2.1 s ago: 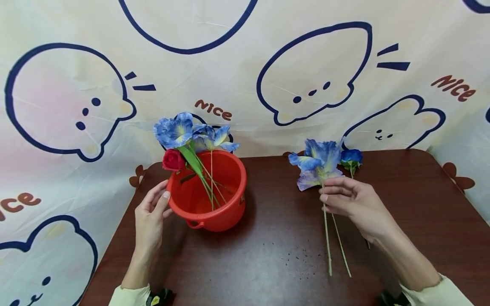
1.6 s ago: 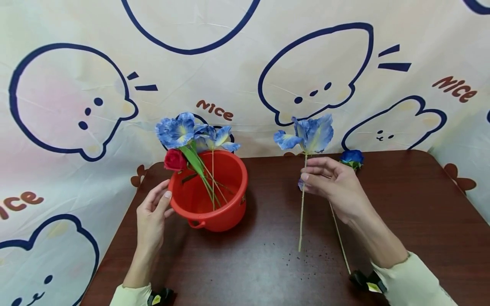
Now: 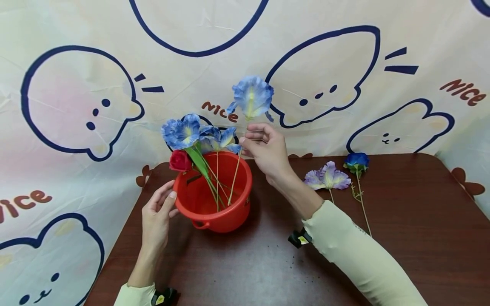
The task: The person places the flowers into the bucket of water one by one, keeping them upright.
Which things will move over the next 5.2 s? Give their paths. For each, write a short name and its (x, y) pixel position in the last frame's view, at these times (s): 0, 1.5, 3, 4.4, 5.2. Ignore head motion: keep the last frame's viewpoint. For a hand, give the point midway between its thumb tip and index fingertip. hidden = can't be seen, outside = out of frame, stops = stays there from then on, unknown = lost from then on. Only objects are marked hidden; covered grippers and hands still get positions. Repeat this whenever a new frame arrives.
blue iris flower: (250, 107) (227, 128) (240, 142) stops
right hand: (238, 134) (220, 151) (269, 147) (332, 186) (332, 195)

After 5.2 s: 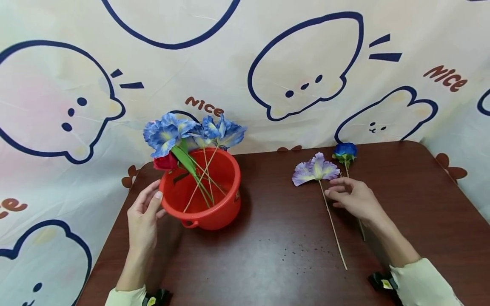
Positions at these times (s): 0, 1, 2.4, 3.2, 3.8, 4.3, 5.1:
purple iris flower: (317, 172) (317, 172) (315, 163) (290, 134) (268, 107) (237, 96) (213, 77)
right hand: (321, 187) (318, 197) (314, 189) (290, 165) (268, 143) (239, 133) (214, 116)

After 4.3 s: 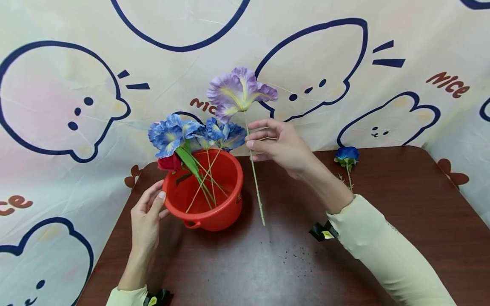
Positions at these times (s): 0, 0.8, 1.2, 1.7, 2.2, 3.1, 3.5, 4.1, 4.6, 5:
purple iris flower: (243, 99) (220, 80) (217, 77) (204, 104) (202, 112) (193, 121) (187, 128) (190, 126) (193, 127) (195, 129)
right hand: (243, 135) (218, 118) (213, 117) (205, 136) (203, 143) (194, 152) (191, 159) stops

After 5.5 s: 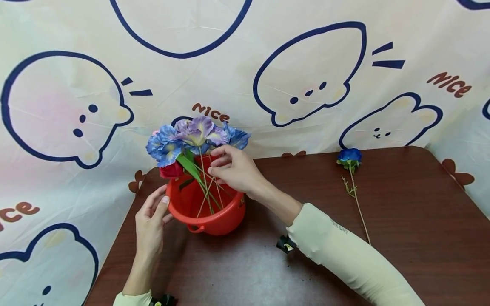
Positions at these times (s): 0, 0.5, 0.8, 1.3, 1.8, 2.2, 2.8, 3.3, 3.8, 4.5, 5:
blue rose: (350, 160) (350, 160) (350, 160) (350, 160) (350, 160) (350, 160) (350, 160) (350, 160) (340, 156) (329, 126) (303, 105)
right hand: (205, 163) (234, 157) (255, 155) (293, 151) (332, 159) (347, 168) (351, 181) (348, 186) (342, 182) (323, 163) (297, 150)

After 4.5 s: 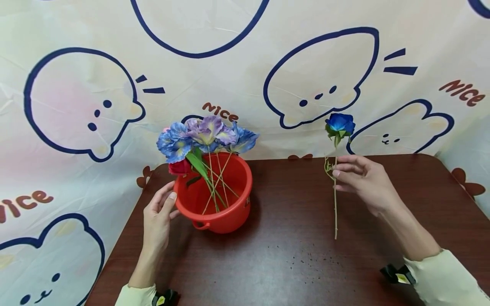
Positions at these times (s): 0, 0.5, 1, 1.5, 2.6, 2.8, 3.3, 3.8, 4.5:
blue rose: (340, 128) (316, 107) (282, 90) (263, 84) (247, 84) (248, 78) (232, 90) (230, 105) (213, 117)
right hand: (330, 166) (305, 152) (273, 139) (252, 131) (238, 128) (238, 124) (226, 132) (223, 144) (211, 154)

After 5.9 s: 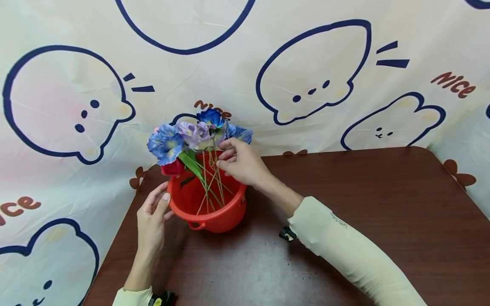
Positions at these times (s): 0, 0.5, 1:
right hand: (212, 156) (229, 155) (264, 164)

